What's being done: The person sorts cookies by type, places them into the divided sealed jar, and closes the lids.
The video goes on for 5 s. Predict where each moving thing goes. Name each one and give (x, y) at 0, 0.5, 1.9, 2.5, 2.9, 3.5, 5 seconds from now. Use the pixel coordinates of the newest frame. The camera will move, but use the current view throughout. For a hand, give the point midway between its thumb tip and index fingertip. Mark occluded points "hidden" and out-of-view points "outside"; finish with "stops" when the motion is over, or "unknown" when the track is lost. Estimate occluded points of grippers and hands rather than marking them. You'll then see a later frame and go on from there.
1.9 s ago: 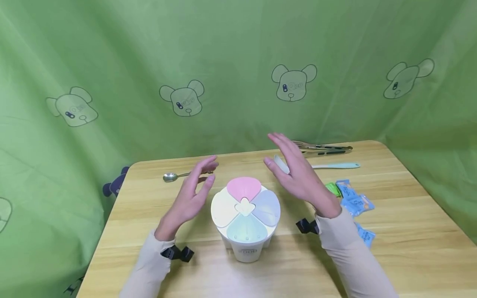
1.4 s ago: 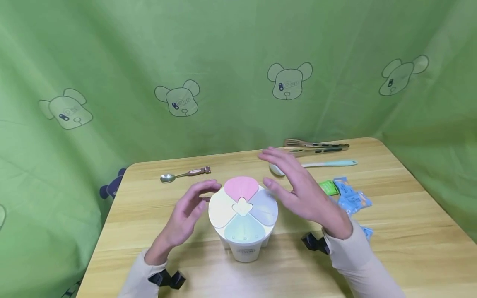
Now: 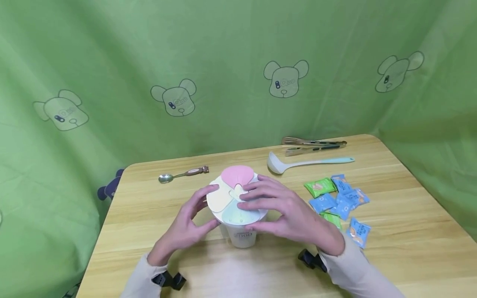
green cookie packet: (320, 187) (320, 187) (320, 187) (320, 187) (320, 187) (320, 187) (308, 185)
left hand: (231, 204) (232, 194) stops
right hand: (255, 217) (256, 204) (265, 170) (301, 165) (312, 165) (320, 174) (316, 178)

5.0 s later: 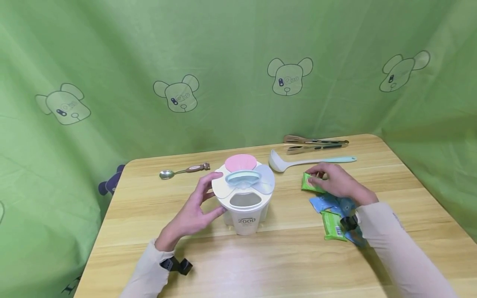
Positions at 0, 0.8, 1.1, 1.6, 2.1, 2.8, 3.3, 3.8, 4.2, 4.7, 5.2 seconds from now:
green cookie packet: (314, 183) (303, 170) (300, 174) (292, 177) hidden (247, 189) hidden hidden hidden hidden hidden
right hand: (317, 176) (314, 165) (311, 170) (309, 173) (309, 168) (271, 187) (283, 181) (302, 180) (306, 190) (317, 203) (334, 214)

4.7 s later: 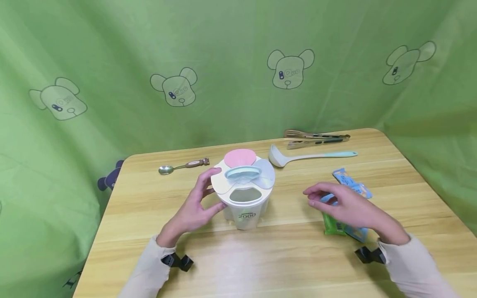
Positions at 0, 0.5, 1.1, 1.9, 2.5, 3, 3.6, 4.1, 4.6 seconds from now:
green cookie packet: (332, 224) (332, 224) (331, 222) (315, 210) (305, 186) (294, 176) (255, 181) (248, 188) (250, 188)
right hand: (318, 198) (334, 209) (341, 214) (323, 201) (316, 178) (310, 170) (277, 180) (264, 184) (266, 184)

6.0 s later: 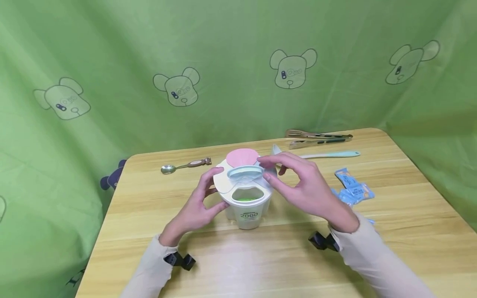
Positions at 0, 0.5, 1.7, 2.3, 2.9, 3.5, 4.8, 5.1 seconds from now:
divided jar with pastel petal lids: (245, 190) (246, 190) (245, 189) (245, 189) (250, 188) (255, 187) stops
left hand: (238, 186) (237, 187) (237, 187) (237, 186) (236, 180) (242, 184) (247, 191) (248, 191)
right hand: (275, 170) (273, 189) (265, 198) (278, 173) (278, 188) (275, 195) (272, 187) (270, 172)

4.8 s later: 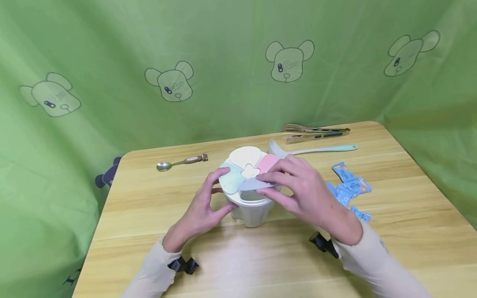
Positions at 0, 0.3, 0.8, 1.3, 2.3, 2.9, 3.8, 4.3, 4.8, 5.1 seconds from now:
blue cookie packet: (323, 194) (323, 194) (323, 194) (323, 194) (319, 193) (314, 186) (303, 170) (298, 172) (271, 183) (264, 185)
right hand: (269, 184) (267, 169) (267, 159) (303, 150) (327, 189) (320, 184) (318, 167) (316, 170) (293, 181) (286, 184)

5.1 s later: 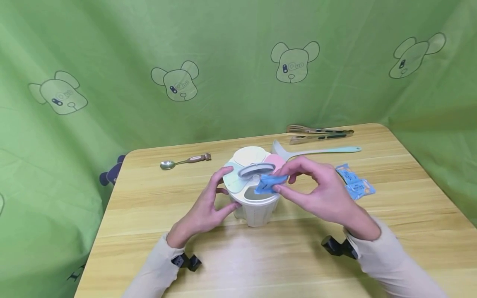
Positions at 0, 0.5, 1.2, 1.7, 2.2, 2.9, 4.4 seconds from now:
blue cookie packet: (346, 172) (346, 172) (346, 172) (346, 172) (346, 172) (345, 173) (299, 161)
right hand: (290, 184) (288, 186) (297, 175) (330, 153) (354, 149) (354, 165) (315, 161)

